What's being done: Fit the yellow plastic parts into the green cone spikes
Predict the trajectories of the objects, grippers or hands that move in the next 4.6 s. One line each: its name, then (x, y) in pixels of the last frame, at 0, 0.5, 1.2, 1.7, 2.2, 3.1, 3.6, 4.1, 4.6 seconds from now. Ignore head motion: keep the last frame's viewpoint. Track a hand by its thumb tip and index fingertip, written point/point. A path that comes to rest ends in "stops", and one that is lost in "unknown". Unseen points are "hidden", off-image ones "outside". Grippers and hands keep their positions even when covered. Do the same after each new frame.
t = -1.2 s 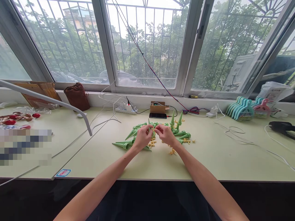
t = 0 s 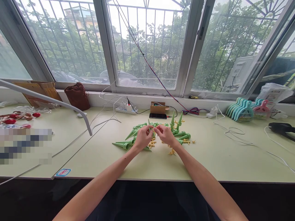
green cone spike: (149, 125) (151, 125) (150, 125) (149, 125) (151, 125) (151, 125) (152, 126) (158, 128) (159, 130)
left hand: (153, 130)/(154, 129) (153, 130)/(155, 130) (153, 131)/(155, 130) (152, 130)/(154, 129) (153, 130)/(155, 130) (153, 130)/(155, 130) (156, 132)/(158, 129) (157, 137)/(161, 135) (159, 138)/(162, 137)
right hand: (155, 129)/(157, 133) (155, 129)/(160, 136) (154, 130)/(158, 136) (154, 131)/(155, 133) (155, 129)/(160, 136) (155, 129)/(161, 135) (159, 125)/(165, 133) stops

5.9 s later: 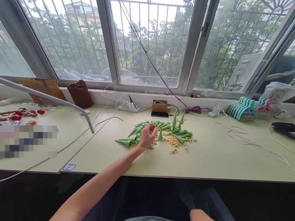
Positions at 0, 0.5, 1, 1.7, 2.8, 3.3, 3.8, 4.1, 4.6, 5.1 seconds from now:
green cone spike: (160, 134) (160, 134) hidden hidden (156, 129) (156, 123) (158, 123) (163, 118) (192, 105) (186, 106)

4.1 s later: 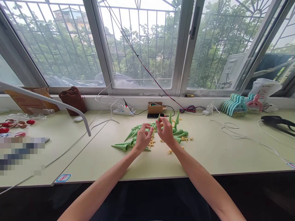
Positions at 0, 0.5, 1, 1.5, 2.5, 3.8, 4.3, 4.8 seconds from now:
green cone spike: (159, 120) (185, 106) (180, 107) (178, 115) (177, 126) stops
left hand: (153, 129)/(151, 127) (154, 130)/(153, 128) (155, 131)/(154, 129) (156, 132)/(155, 131) (157, 133)/(156, 133) (157, 136)/(157, 136) (157, 137)/(158, 138) (157, 138)/(158, 139)
right hand: (158, 122)/(157, 122) (187, 103)/(187, 103) (179, 106)/(179, 106) (176, 114)/(176, 116) (179, 120)/(179, 120) unknown

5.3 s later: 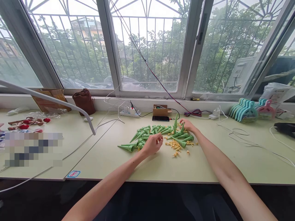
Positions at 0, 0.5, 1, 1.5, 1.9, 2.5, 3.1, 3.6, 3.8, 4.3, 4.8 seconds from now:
left hand: (162, 140)/(162, 142) (163, 141)/(164, 143) (163, 142)/(164, 144) (163, 143)/(166, 145) (164, 143)/(166, 145) (164, 142)/(165, 145) (158, 134)/(159, 134) (156, 134)/(157, 133) stops
right hand: (180, 128)/(180, 124) (178, 122)/(184, 120) (181, 124)/(183, 119) (182, 124)/(181, 120) (184, 119)/(182, 120) (195, 113)/(192, 115) (160, 130)/(159, 132) (158, 136)/(157, 134) (158, 135)/(157, 135) (161, 129)/(161, 132) (166, 124)/(165, 128)

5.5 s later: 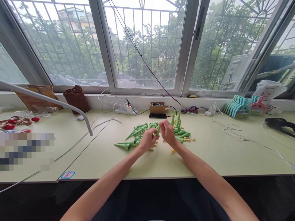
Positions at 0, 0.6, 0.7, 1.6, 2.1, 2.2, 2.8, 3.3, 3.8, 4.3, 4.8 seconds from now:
green cone spike: (156, 132) (150, 126) (151, 126) (151, 126) (150, 126) (150, 126) (148, 125) stops
left hand: (158, 136)/(158, 136) (155, 129)/(151, 131) (155, 129)/(151, 132) (156, 130)/(152, 133) (156, 129)/(151, 132) (155, 128)/(151, 132) (153, 126)/(150, 130) (151, 124)/(149, 128) (151, 124)/(150, 128) stops
right hand: (161, 124)/(160, 127) (161, 128)/(160, 128) (161, 130)/(160, 129) (161, 133)/(158, 133) (159, 131)/(156, 132) (159, 130)/(156, 132) (158, 127)/(154, 127) (156, 127)/(153, 127) stops

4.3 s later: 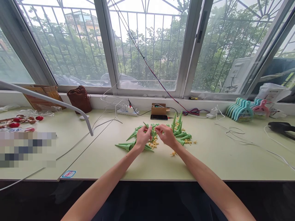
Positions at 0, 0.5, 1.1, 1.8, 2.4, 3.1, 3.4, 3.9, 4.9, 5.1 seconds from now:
left hand: (153, 126)/(150, 132) (154, 127)/(152, 131) (155, 127)/(153, 132) (155, 127)/(152, 132) (156, 128)/(154, 133) (158, 130)/(155, 135) (157, 129)/(156, 134) (155, 128)/(154, 133) (154, 131)/(156, 129) (154, 128)/(154, 129)
right hand: (156, 130)/(154, 130) (156, 129)/(154, 130) (156, 129)/(154, 130) (156, 130)/(156, 134) (157, 130)/(157, 134) (158, 129)/(160, 135) (157, 129)/(160, 135) (156, 130)/(159, 135) (157, 128)/(158, 131) (158, 128)/(158, 131)

